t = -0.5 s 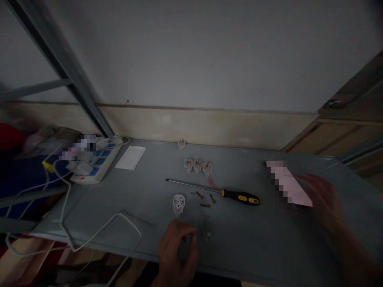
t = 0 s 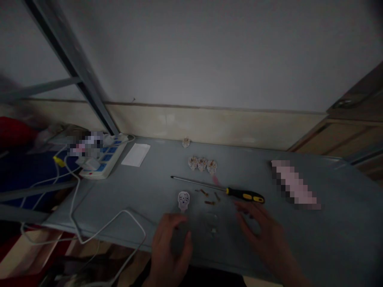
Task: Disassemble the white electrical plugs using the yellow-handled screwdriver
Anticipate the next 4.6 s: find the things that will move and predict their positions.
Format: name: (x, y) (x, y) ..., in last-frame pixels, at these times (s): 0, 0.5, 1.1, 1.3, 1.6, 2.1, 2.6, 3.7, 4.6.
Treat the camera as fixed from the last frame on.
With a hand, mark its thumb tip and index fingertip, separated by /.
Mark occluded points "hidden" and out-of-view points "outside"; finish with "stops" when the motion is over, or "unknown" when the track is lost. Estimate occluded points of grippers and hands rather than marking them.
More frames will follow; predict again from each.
brass plug pin: (217, 197) (217, 197) (216, 214) (216, 217) hidden hidden hidden hidden hidden
brass plug pin: (209, 203) (209, 203) (209, 203) (209, 203) (209, 203) (209, 203) (210, 216) hidden hidden
left hand: (184, 230)/(187, 220) (183, 218)/(185, 187) (208, 238)/(211, 215) (207, 242)/(212, 215) (209, 242)/(212, 215) (210, 239)/(210, 213) (208, 237)/(206, 210) (210, 234)/(206, 209) (208, 232)/(203, 206)
right hand: (239, 211)/(235, 203) (220, 198)/(216, 200) (224, 217)/(217, 211) (222, 220)/(217, 216) (220, 218)/(216, 217) (218, 203)/(213, 198) (219, 218)/(213, 215) (215, 222)/(206, 222) (213, 193)/(211, 198)

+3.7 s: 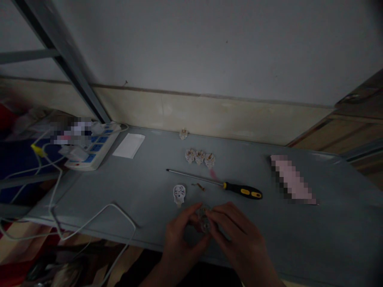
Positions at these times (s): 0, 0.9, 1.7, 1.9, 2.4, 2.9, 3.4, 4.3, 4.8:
clear plastic plug base: (204, 218) (204, 215) (205, 217) (204, 217) (203, 216) (211, 235) (210, 223) (211, 210) (211, 211)
white plug cover: (179, 194) (179, 194) (179, 194) (179, 194) (179, 194) (179, 194) (180, 194) (203, 211) (203, 212)
brass plug pin: (200, 187) (200, 187) (214, 214) (209, 212) hidden hidden hidden hidden hidden
left hand: (206, 231)/(204, 206) (204, 228)/(200, 202) (204, 228)/(199, 201) (204, 228)/(199, 201) (204, 226)/(198, 201) (219, 260)/(207, 213) (174, 208)/(180, 183) (200, 227)/(209, 199) (202, 229)/(210, 198)
right hand: (213, 220)/(203, 220) (211, 189)/(208, 193) (220, 213)/(216, 213) (215, 214)/(210, 214) (212, 218)/(204, 215) (223, 236)/(199, 216) (214, 240)/(204, 216) (206, 215)/(209, 208) (206, 217)/(206, 209)

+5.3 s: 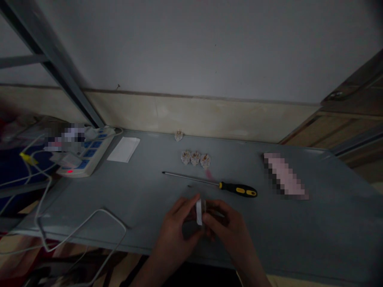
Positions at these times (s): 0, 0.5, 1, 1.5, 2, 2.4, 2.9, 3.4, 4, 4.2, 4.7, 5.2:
clear plastic plug base: (204, 209) (206, 211) (207, 218) (203, 212) (199, 209) (194, 212) (189, 208) (192, 208) (194, 210) (193, 210) (193, 210) (196, 219)
white plug cover: (199, 212) (201, 213) (201, 217) (197, 211) (196, 206) (194, 209) (189, 206) (193, 206) (194, 209) (194, 209) (194, 209) (195, 217)
left hand: (198, 228)/(204, 196) (198, 229)/(204, 196) (201, 229)/(201, 207) (199, 221)/(197, 204) (199, 210)/(197, 195) (191, 207)/(191, 195) (184, 201)/(186, 193) (199, 224)/(192, 193) (198, 225)/(194, 196) (198, 226)/(194, 196) (198, 227)/(194, 196) (200, 232)/(199, 201)
right hand: (200, 213)/(201, 207) (203, 216)/(202, 205) (200, 229)/(202, 207) (199, 224)/(202, 205) (198, 224)/(199, 199) (299, 172)/(295, 167) (293, 179)/(287, 175) (283, 163)/(280, 159) (272, 164)/(272, 158) (271, 165)/(271, 158) (279, 160)/(280, 155) (195, 203)/(197, 213)

